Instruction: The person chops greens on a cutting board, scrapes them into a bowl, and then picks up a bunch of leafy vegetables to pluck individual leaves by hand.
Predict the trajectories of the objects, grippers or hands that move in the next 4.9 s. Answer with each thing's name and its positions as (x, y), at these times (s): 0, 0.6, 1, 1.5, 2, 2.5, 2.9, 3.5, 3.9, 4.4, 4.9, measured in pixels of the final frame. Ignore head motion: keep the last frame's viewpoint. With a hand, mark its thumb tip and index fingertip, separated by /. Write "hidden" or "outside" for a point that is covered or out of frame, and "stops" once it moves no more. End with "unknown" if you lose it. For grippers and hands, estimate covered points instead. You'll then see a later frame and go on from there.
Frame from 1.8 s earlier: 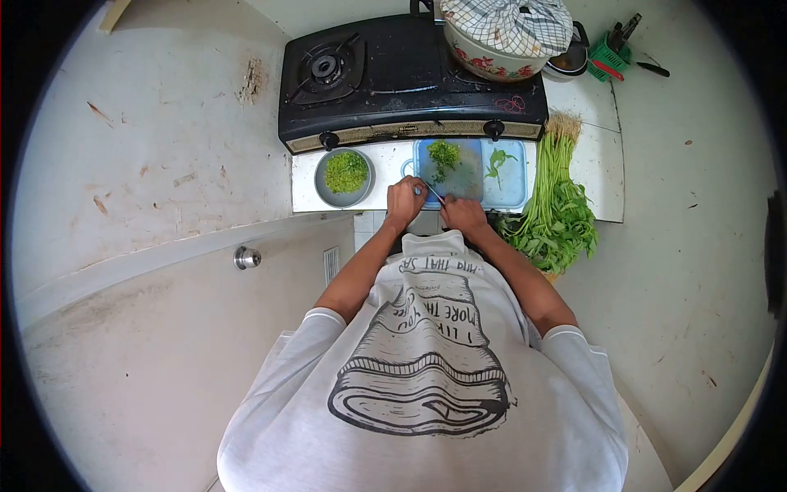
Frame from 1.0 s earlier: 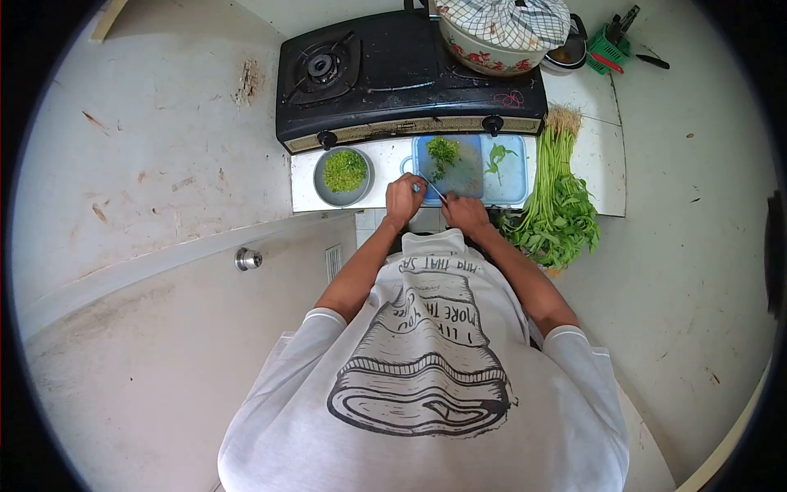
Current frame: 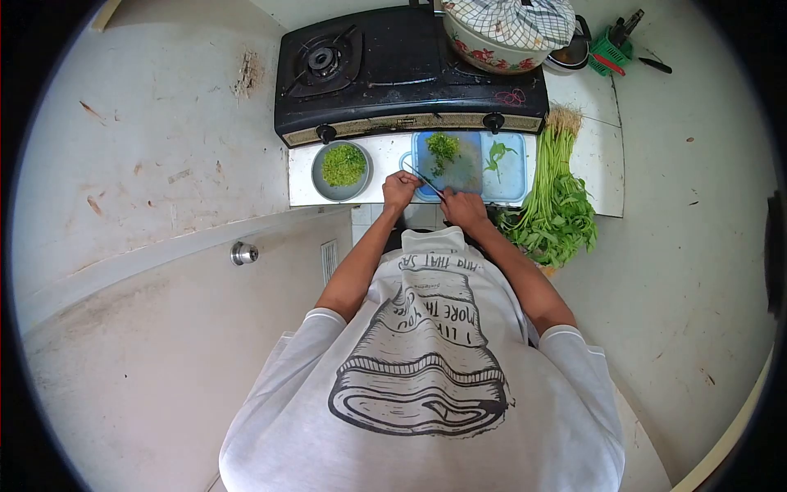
small kitchen knife: (429, 184) (429, 184) (433, 184) (432, 185) (435, 188) (445, 171) (445, 169) (462, 174) (511, 191) (538, 210) (542, 215)
left hand: (424, 181)/(416, 182) (421, 183)/(416, 183) (423, 182)/(416, 183) (423, 182)/(415, 184) (420, 188)/(413, 190) (405, 195)/(405, 194) (429, 185)/(432, 165) (425, 163)/(431, 144) (454, 157)/(460, 151) (492, 166)/(503, 163) (496, 155)/(502, 154)
right hand: (444, 202)/(452, 199) (443, 203)/(452, 199) (443, 198)/(452, 197) (441, 198)/(450, 195) (443, 201)/(456, 198) (454, 187)/(466, 185) (458, 185)/(467, 181) (472, 191)/(483, 191) (504, 203)/(508, 212) (526, 222)/(523, 230) (530, 226)/(527, 234)

